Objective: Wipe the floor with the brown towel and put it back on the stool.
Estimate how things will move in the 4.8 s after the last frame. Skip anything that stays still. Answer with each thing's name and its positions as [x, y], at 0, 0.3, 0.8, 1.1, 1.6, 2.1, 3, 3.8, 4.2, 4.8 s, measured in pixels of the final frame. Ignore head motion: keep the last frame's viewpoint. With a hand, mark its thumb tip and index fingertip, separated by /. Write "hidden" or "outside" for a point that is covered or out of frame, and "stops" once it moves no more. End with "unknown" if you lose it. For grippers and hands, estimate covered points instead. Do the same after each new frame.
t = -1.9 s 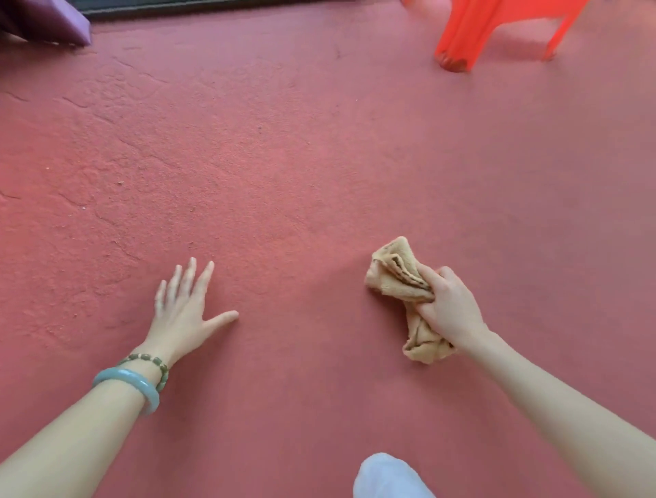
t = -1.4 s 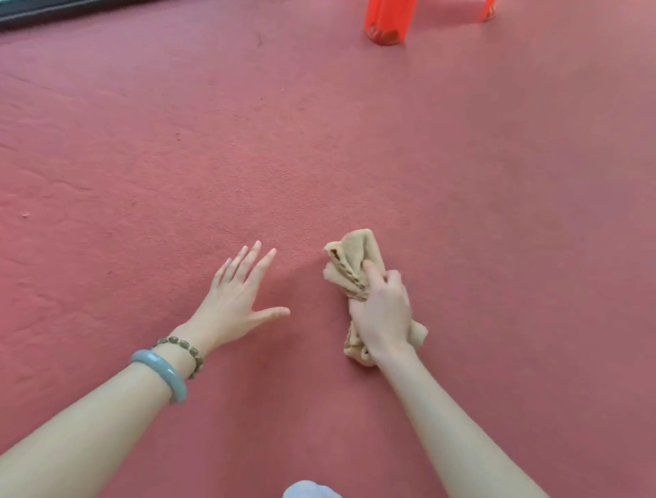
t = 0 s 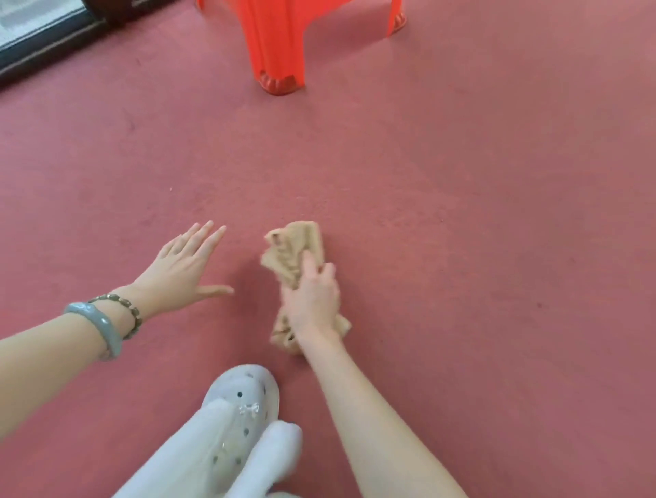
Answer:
brown towel: [299, 284] [356, 261] [472, 237] [363, 173] [508, 213] [382, 151] [514, 207] [625, 244] [537, 163] outside
left hand: [234, 289]/[221, 224] [242, 259]/[229, 197] [334, 215]/[326, 151] [326, 219]/[321, 155] [327, 216]/[321, 157] [330, 219]/[320, 165] [473, 187]/[467, 143] [481, 194]/[470, 151] [488, 190]/[464, 157] [560, 165]/[532, 132]
right hand: [284, 277]/[303, 251] [354, 252]/[367, 228] [467, 217]/[483, 215] [354, 160]/[369, 145] [512, 204]/[529, 197] [370, 141]/[381, 125] [506, 203]/[518, 186] [617, 229]/[641, 220] [539, 152]/[551, 136] outside

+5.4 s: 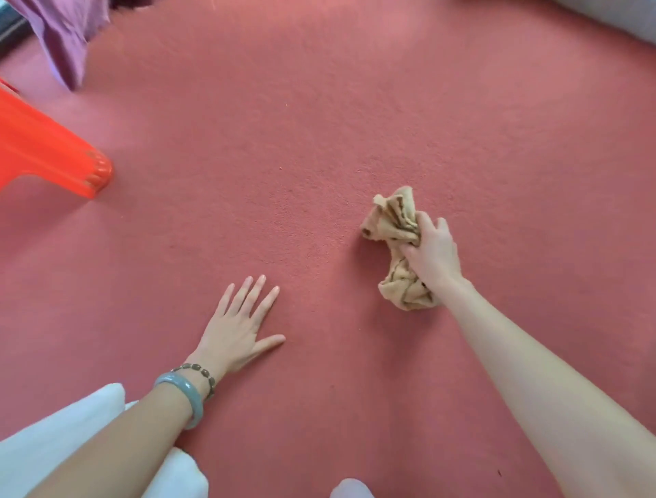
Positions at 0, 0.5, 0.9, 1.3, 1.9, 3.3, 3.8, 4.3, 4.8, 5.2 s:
brown towel: [401, 249] [430, 225] [246, 220] [238, 219] [318, 154] [327, 86] [504, 83] [596, 104] [372, 20] [454, 12]
left hand: [283, 327]/[267, 294] [215, 244]/[232, 190] [204, 246]/[215, 189] [202, 242]/[209, 186] [259, 189]/[254, 149] [326, 136]/[298, 88] [416, 92]/[396, 40] [407, 53]/[402, 5] [378, 48]/[357, 26] [392, 57]/[384, 9]
right hand: [398, 240]/[410, 221] [425, 210]/[440, 195] [233, 216]/[239, 193] [230, 221]/[238, 196] [318, 147]/[328, 129] [328, 71]/[325, 60] [509, 73]/[522, 56] [606, 89]/[625, 81] [369, 7]/[369, 7] [458, 2]/outside

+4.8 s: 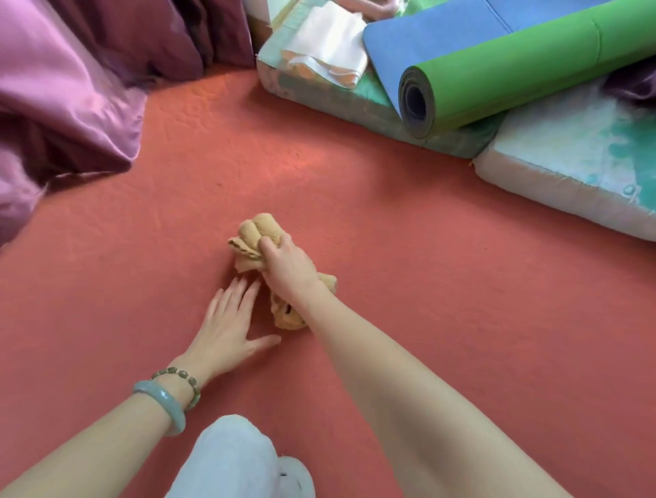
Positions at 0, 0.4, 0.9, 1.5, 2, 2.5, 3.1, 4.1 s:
brown towel: [274, 269] [378, 237] [622, 370] [351, 365] [534, 379] [618, 403] hidden hidden
left hand: [279, 336]/[256, 275] [305, 315]/[287, 254] [364, 339]/[355, 272] [326, 374]/[300, 306] [341, 369]/[324, 303] [388, 375]/[387, 301] unknown
right hand: [265, 259]/[268, 250] [380, 229]/[388, 213] [641, 366]/outside [345, 363]/[348, 339] [539, 371]/[554, 349] [627, 395]/[646, 380] unknown

